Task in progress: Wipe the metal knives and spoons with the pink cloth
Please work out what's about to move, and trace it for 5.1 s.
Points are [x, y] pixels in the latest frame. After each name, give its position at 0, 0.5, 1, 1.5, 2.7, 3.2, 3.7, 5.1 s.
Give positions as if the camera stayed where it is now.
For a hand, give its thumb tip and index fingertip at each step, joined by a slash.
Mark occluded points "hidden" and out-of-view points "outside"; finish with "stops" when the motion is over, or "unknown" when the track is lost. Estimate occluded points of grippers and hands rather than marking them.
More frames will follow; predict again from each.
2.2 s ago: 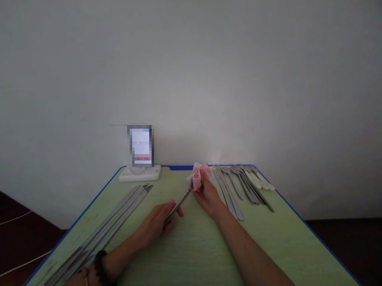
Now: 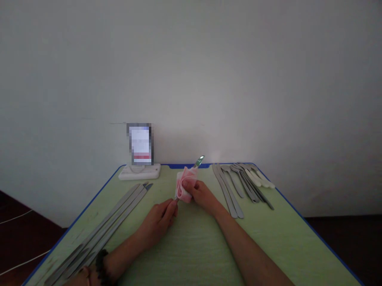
pink and white cloth: [186, 184] [208, 171] [208, 173] [186, 188] [185, 190] stops
metal table knife: [184, 188] [192, 193] [198, 196] [190, 184] stops
left hand: [177, 201]/[174, 217] [181, 209]/[178, 225] [186, 229]/[187, 236] [180, 206]/[173, 222] [182, 210]/[177, 225] stops
right hand: [183, 181]/[185, 193] [209, 165]/[206, 167] [205, 166]/[202, 170] [186, 189]/[184, 193] [183, 194]/[181, 194] stops

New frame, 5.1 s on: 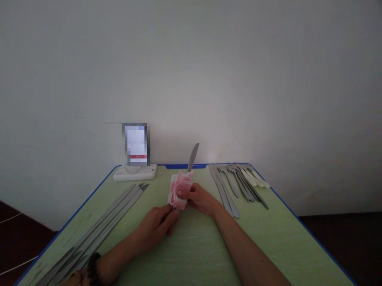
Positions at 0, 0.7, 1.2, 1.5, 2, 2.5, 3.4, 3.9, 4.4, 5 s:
pink and white cloth: [180, 190] [180, 190] [188, 179] [183, 187] [186, 182] [186, 181] [192, 177] [193, 176] [195, 172] [205, 171]
metal table knife: [184, 184] [184, 184] [185, 189] [184, 188] [184, 190] [183, 190] [184, 193] [184, 195] [184, 189] [188, 190]
left hand: [179, 210]/[172, 227] [179, 214]/[170, 229] [176, 213]/[180, 218] [178, 206]/[177, 217] [177, 206]/[177, 216] [175, 207]/[179, 212] [177, 210]/[178, 217] [177, 211]/[179, 218] [174, 206]/[178, 191] [172, 210]/[179, 196]
right hand: [178, 193]/[177, 196] [178, 192]/[178, 196] [188, 174]/[185, 182] [181, 186]/[180, 192] [186, 178]/[184, 184] [186, 178]/[184, 187] [194, 170]/[188, 177] [196, 168]/[189, 174] [200, 168]/[191, 172] [204, 166]/[203, 175]

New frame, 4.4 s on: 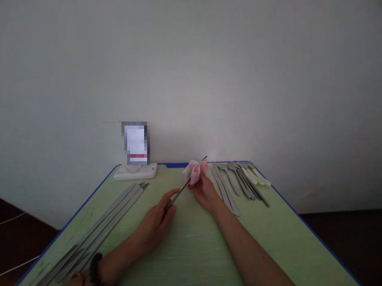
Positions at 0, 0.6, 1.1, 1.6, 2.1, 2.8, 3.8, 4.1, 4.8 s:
pink and white cloth: [195, 171] [205, 170] [192, 175] [190, 177] [178, 189] [185, 181] [212, 170] [185, 180] [207, 173]
metal table knife: [184, 188] [189, 188] [183, 187] [187, 185] [185, 179] [185, 183] [190, 196] [180, 189] [190, 193]
left hand: [174, 205]/[178, 190] [172, 208]/[180, 195] [173, 199]/[178, 201] [178, 208]/[180, 217] [177, 205]/[177, 216] [180, 210]/[173, 228] [180, 216]/[171, 228] [175, 204]/[172, 217] [175, 211]/[177, 210]
right hand: [200, 167]/[191, 171] [204, 164]/[203, 174] [192, 172]/[190, 180] [189, 175]/[188, 184] [174, 192]/[175, 198] [183, 177]/[183, 187] [213, 163]/[209, 172] [185, 174]/[186, 188] [208, 167]/[203, 173]

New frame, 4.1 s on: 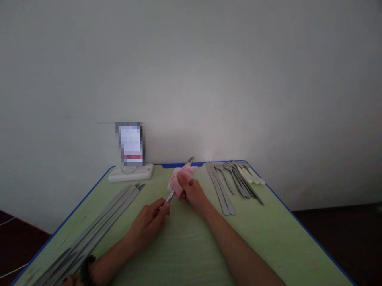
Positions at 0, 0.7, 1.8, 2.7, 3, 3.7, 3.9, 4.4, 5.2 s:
pink and white cloth: [181, 180] [203, 172] [176, 185] [176, 185] [183, 181] [177, 184] [174, 184] [192, 175] [203, 171]
metal table knife: [175, 189] [186, 193] [186, 178] [179, 185] [183, 189] [181, 183] [180, 181] [187, 189] [188, 193]
left hand: [170, 204]/[168, 217] [171, 212]/[174, 210] [163, 208]/[166, 211] [171, 214]/[167, 228] [172, 206]/[175, 219] [173, 202]/[172, 211] [171, 200]/[168, 214] [175, 210]/[170, 220] [178, 213]/[172, 227]
right hand: [181, 174]/[182, 188] [203, 167]/[199, 172] [169, 182]/[167, 193] [173, 179]/[171, 192] [183, 175]/[179, 188] [176, 179]/[172, 193] [173, 180]/[170, 194] [192, 170]/[187, 182] [203, 165]/[197, 174]

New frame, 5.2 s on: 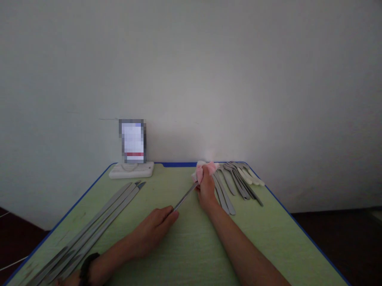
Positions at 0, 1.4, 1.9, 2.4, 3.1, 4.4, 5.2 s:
pink and white cloth: [204, 171] [189, 174] [197, 169] [204, 165] hidden hidden [201, 161]
metal table knife: [189, 192] [181, 189] [182, 194] [181, 194] [180, 192] [181, 194] [177, 192]
left hand: [179, 212]/[173, 226] [173, 201]/[170, 229] [173, 201]/[175, 232] [171, 202]/[174, 231] [170, 200]/[172, 228] [171, 203]/[167, 233] [167, 198]/[167, 226]
right hand: [204, 165]/[198, 174] [190, 165]/[188, 183] unknown

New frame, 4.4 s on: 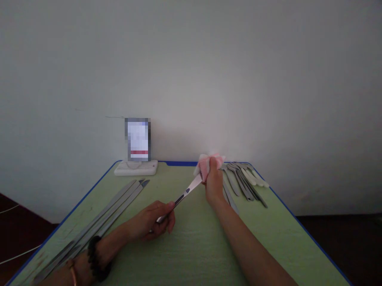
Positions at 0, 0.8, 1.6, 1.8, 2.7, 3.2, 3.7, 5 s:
pink and white cloth: hidden [205, 160] [221, 160] [203, 167] [189, 178] [206, 170] [222, 162] [171, 170]
metal table knife: [186, 193] [181, 190] [202, 185] [194, 179] [186, 188] [189, 189] [192, 182] [206, 190]
left hand: [175, 201]/[171, 231] [172, 196]/[172, 223] [182, 215]/[190, 215] [178, 203]/[179, 214] [182, 210]/[174, 226] [182, 210]/[171, 225] [177, 202]/[169, 221] [183, 210]/[179, 226]

